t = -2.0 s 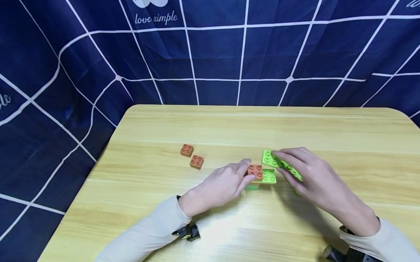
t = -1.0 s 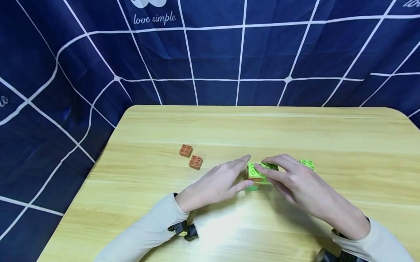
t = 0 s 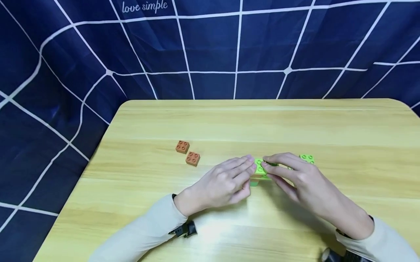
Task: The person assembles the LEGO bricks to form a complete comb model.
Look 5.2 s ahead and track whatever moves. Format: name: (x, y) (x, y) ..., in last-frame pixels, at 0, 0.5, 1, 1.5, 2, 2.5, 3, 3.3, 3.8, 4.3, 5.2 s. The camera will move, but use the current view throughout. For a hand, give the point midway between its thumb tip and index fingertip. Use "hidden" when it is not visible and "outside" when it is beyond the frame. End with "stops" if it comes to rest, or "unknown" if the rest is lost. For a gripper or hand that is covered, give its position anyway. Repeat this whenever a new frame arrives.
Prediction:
brown 2x2 LEGO brick: (192, 159) (192, 159) (197, 160) (202, 161) (218, 156) (231, 161) (240, 155) (247, 166) stops
left hand: (260, 177) (231, 157) (199, 162) (204, 166) (226, 157) (241, 162) (252, 157) (257, 166) (259, 165) (259, 164) (256, 158)

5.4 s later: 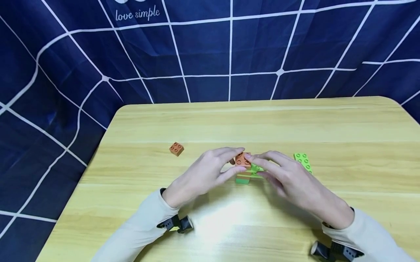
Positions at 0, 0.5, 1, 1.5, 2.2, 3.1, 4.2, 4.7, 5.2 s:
left hand: (252, 159) (254, 161) (253, 162) (254, 163) (257, 166) (252, 169) (251, 160) (253, 163) (254, 164)
right hand: (261, 166) (261, 167) (261, 168) (260, 170) (263, 168) (261, 166) (260, 162) (300, 164) (312, 179)

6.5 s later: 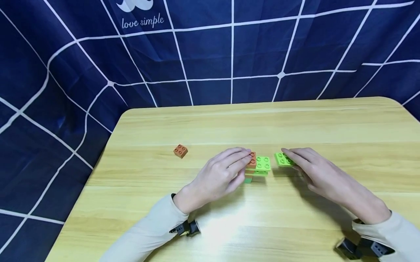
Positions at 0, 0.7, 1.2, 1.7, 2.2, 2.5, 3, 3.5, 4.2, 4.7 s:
lime green 2x4 LEGO plate: (288, 159) (282, 152) (273, 152) (269, 154) (266, 156) stops
right hand: (300, 161) (292, 151) (283, 151) (279, 154) (276, 156) stops

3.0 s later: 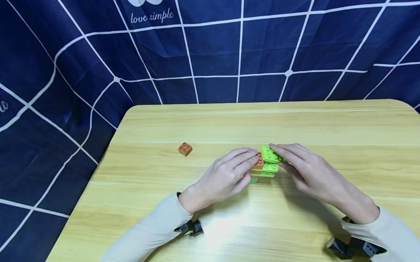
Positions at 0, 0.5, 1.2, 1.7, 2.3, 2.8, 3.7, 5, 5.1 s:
lime green 2x4 LEGO plate: (274, 154) (272, 153) (273, 152) (274, 153) (271, 152) (269, 152) (270, 153) (263, 154) (264, 155)
right hand: (283, 155) (282, 154) (283, 153) (283, 154) (281, 154) (280, 154) (279, 155) (273, 156) (274, 156)

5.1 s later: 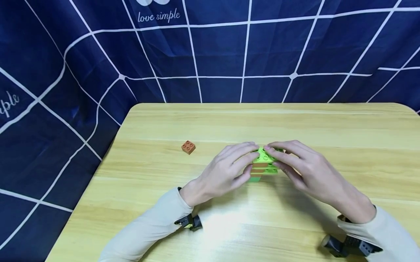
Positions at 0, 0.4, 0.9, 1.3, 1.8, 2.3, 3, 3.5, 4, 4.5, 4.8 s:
brown 2x2 LEGO brick: (188, 147) (188, 147) (188, 147) (188, 147) (188, 147) (188, 147) (188, 147) (188, 147) (190, 147) (203, 146) (216, 144)
left hand: (262, 161) (261, 164) (260, 164) (259, 163) (260, 163) (251, 156) (192, 143) (191, 149) (199, 147) (213, 147) (225, 146)
right hand: (277, 156) (278, 157) (276, 156) (283, 154) (303, 156) (312, 167) (300, 150) (287, 153) (283, 155) stops

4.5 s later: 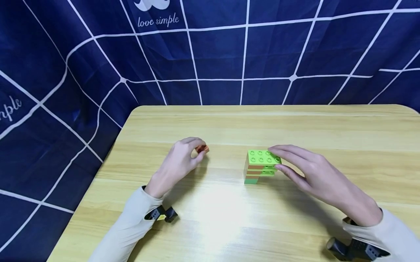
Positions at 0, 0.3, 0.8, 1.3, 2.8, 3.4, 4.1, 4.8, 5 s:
brown 2x2 LEGO brick: (202, 149) (215, 147) (239, 149) (255, 152) (259, 152) (262, 151) (261, 151) stops
left hand: (212, 150) (224, 149) (251, 149) (267, 156) (259, 158) stops

